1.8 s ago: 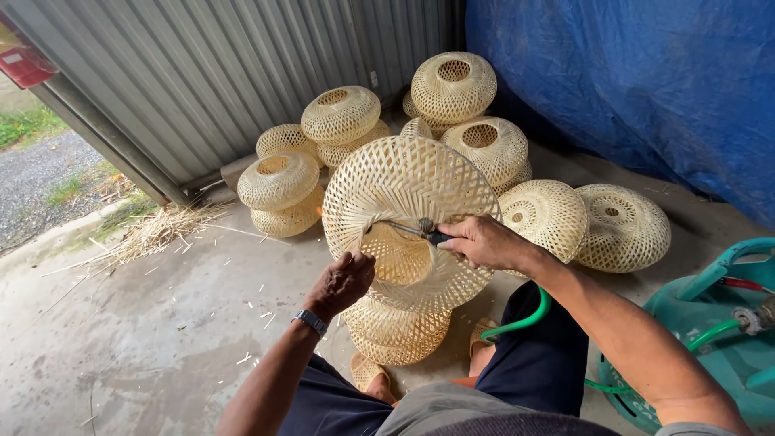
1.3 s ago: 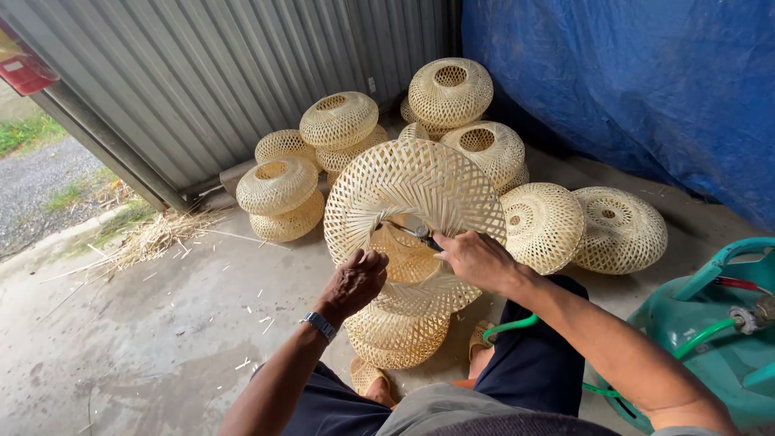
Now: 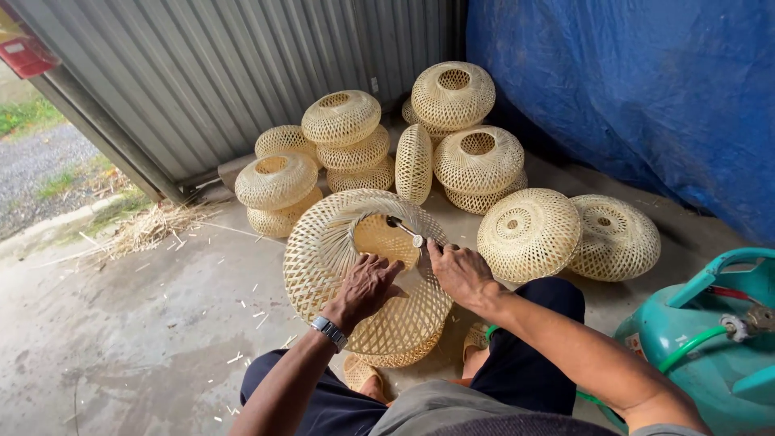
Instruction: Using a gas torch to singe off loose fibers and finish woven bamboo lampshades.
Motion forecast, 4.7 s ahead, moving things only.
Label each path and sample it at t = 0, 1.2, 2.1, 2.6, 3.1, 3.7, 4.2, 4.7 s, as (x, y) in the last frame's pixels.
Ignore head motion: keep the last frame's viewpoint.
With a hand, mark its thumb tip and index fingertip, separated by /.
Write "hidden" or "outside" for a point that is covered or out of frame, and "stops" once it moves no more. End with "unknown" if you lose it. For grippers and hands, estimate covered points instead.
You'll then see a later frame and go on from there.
round woven bamboo lampshade: (367, 269) (317, 246) (314, 233) (317, 230) (321, 236) (329, 234) (357, 231) (350, 227)
gas torch with black handle and green hose: (417, 240) (369, 234) (377, 223) (379, 227) (372, 230) (378, 221) (375, 236) (416, 225)
left hand: (404, 295)/(400, 267) (380, 291)/(376, 290) (371, 284)/(368, 284) (369, 283)/(366, 282) (363, 292)/(373, 269) (366, 295)/(377, 271) (382, 298)/(396, 272) (383, 296)/(393, 271)
right hand: (447, 260)/(433, 238) (395, 238)/(398, 241) (400, 234)/(399, 233) (409, 236)/(398, 229) (395, 244)/(390, 226) (402, 242)/(400, 226) (402, 256)/(391, 235) (445, 236)/(434, 222)

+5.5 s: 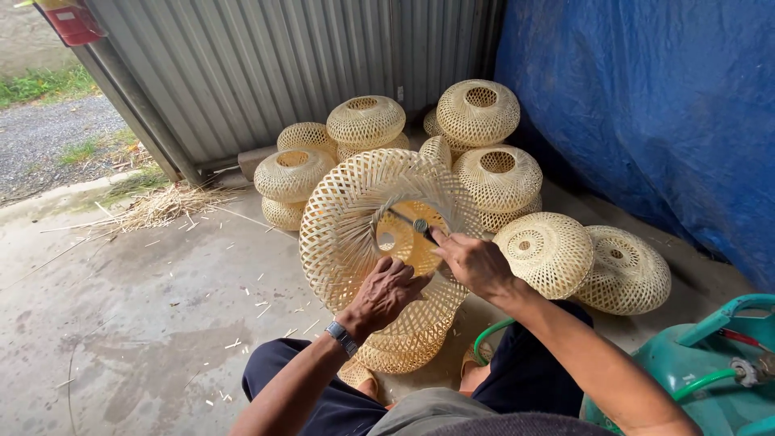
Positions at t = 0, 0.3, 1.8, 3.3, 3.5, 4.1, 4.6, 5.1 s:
round woven bamboo lampshade: (387, 240) (362, 228) (277, 213) (269, 234) (265, 209) (269, 232) (273, 233) (265, 223)
gas torch with black handle and green hose: (418, 225) (434, 220) (458, 280) (422, 290) (426, 276) (420, 287) stops
left hand: (421, 295)/(431, 273) (416, 276)/(407, 281) (315, 233)/(293, 225) (224, 221)/(239, 204) (226, 227)/(240, 210) (232, 235)/(247, 212) (233, 237)/(250, 214) (223, 243)/(241, 222)
right hand: (433, 255)/(428, 229) (462, 242)/(449, 219) (493, 324)/(494, 302) (451, 319)/(451, 306) (453, 311)/(455, 299) (451, 316)/(452, 302) (454, 317)/(454, 305) (457, 318)/(456, 305)

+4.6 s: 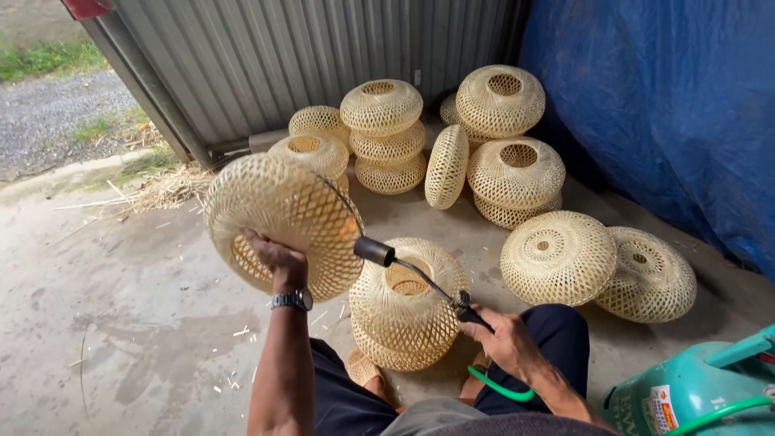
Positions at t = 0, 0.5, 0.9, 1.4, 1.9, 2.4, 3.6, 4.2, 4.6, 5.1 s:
round woven bamboo lampshade: (283, 225) (275, 214) (277, 220) (281, 198) (260, 210) (272, 232) (276, 240) (272, 251) (282, 231) (298, 235)
left hand: (243, 228)/(260, 204) (232, 234)/(251, 212) (234, 236)/(247, 218) (207, 227)/(250, 202) (226, 243)/(233, 218) (225, 248)/(240, 224) (241, 253)/(252, 233) (247, 252)/(258, 236) (244, 251)/(255, 231) (246, 246)/(263, 235)

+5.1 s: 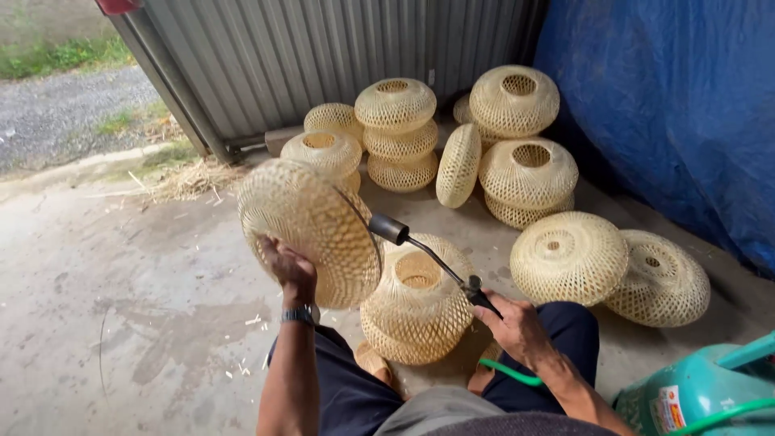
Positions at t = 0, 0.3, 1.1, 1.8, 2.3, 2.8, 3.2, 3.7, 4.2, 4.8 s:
round woven bamboo lampshade: (309, 233) (302, 235) (303, 233) (293, 237) (283, 225) (293, 221) (302, 224) (317, 227) (340, 236) (326, 260)
gas torch with black handle and green hose: (446, 269) (448, 274) (442, 277) (440, 262) (441, 235) (446, 216) (434, 216) (439, 197) (426, 186) (505, 171)
left hand: (258, 242)/(275, 232) (264, 248)/(281, 239) (268, 251)/(283, 241) (303, 247)/(295, 243) (320, 249)/(306, 246) (340, 268)/(325, 255) (345, 276)/(336, 260) (351, 285)/(352, 272) (359, 288)/(372, 263) (256, 274)/(278, 251)
right hand: (476, 315)/(478, 294) (475, 317)/(478, 298) (472, 316)/(472, 298) (472, 299)/(469, 282) (476, 279)/(477, 255) (484, 259)/(482, 241) (477, 248)/(479, 224) (480, 231)/(490, 215) (459, 219)/(474, 209) (557, 192)/(547, 193)

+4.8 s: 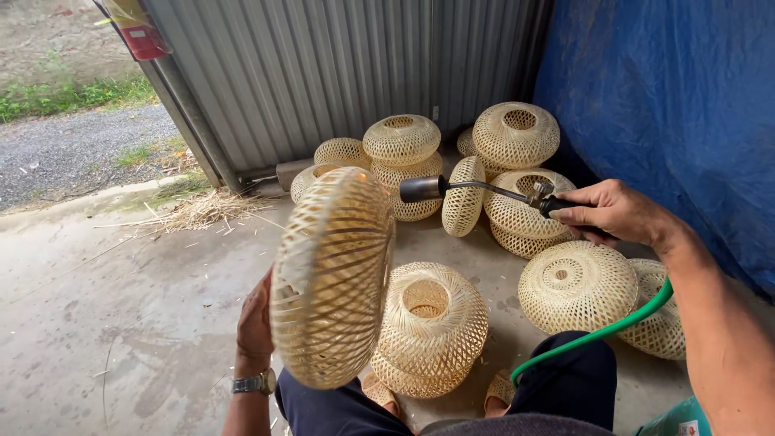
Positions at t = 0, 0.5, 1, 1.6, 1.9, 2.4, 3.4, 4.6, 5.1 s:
round woven bamboo lampshade: (333, 277) (315, 292) (300, 264) (290, 276) (288, 280) (290, 280) (315, 269) (245, 256) (259, 248)
gas torch with black handle and green hose: (506, 193) (508, 205) (503, 243) (462, 263) (448, 269) (431, 277) (388, 227) (427, 306) (432, 300)
left hand: (265, 289)/(287, 268) (251, 289)/(277, 270) (263, 301)/(276, 273) (251, 326)/(267, 297) (251, 328)/(263, 303) (246, 326)/(261, 302) (279, 305)/(286, 281) (225, 306)/(227, 282) (228, 293)/(240, 270)
right hand: (557, 213)/(547, 214) (554, 219)/(548, 220) (548, 256)/(541, 260) (508, 286)/(497, 271) (485, 297)/(480, 280) (475, 298)/(462, 276) (381, 278)/(393, 282) (456, 347)/(456, 332) (462, 342)/(462, 333)

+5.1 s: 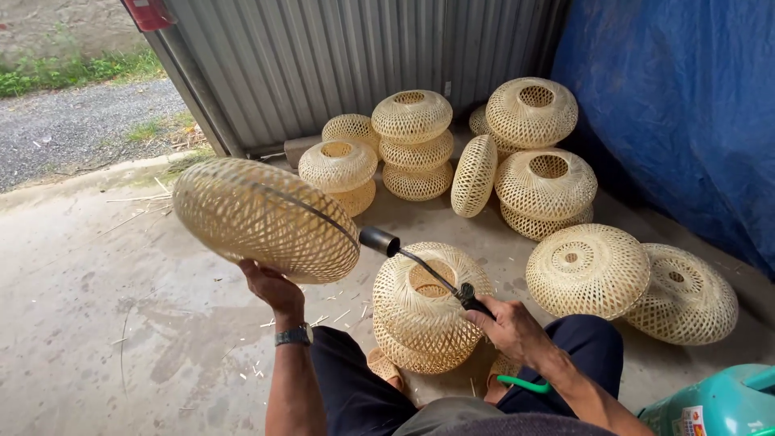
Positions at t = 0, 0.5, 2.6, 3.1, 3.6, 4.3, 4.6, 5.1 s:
round woven bamboo lampshade: (266, 220) (288, 221) hidden hidden (303, 252) (321, 252) (321, 252) (340, 261)
gas torch with black handle and green hose: (438, 276) (438, 275) (520, 198) (524, 217) (501, 241) (483, 222) (484, 222) (472, 189)
left hand: (236, 264)/(248, 241) (241, 244)/(260, 231) unknown
right hand: (467, 319)/(467, 309) (468, 316)/(469, 309) (559, 210)/(569, 232) (565, 232)/(578, 254) (540, 254)/(560, 270) (522, 230)/(538, 245) (520, 234)/(541, 249) (507, 205)/(526, 221)

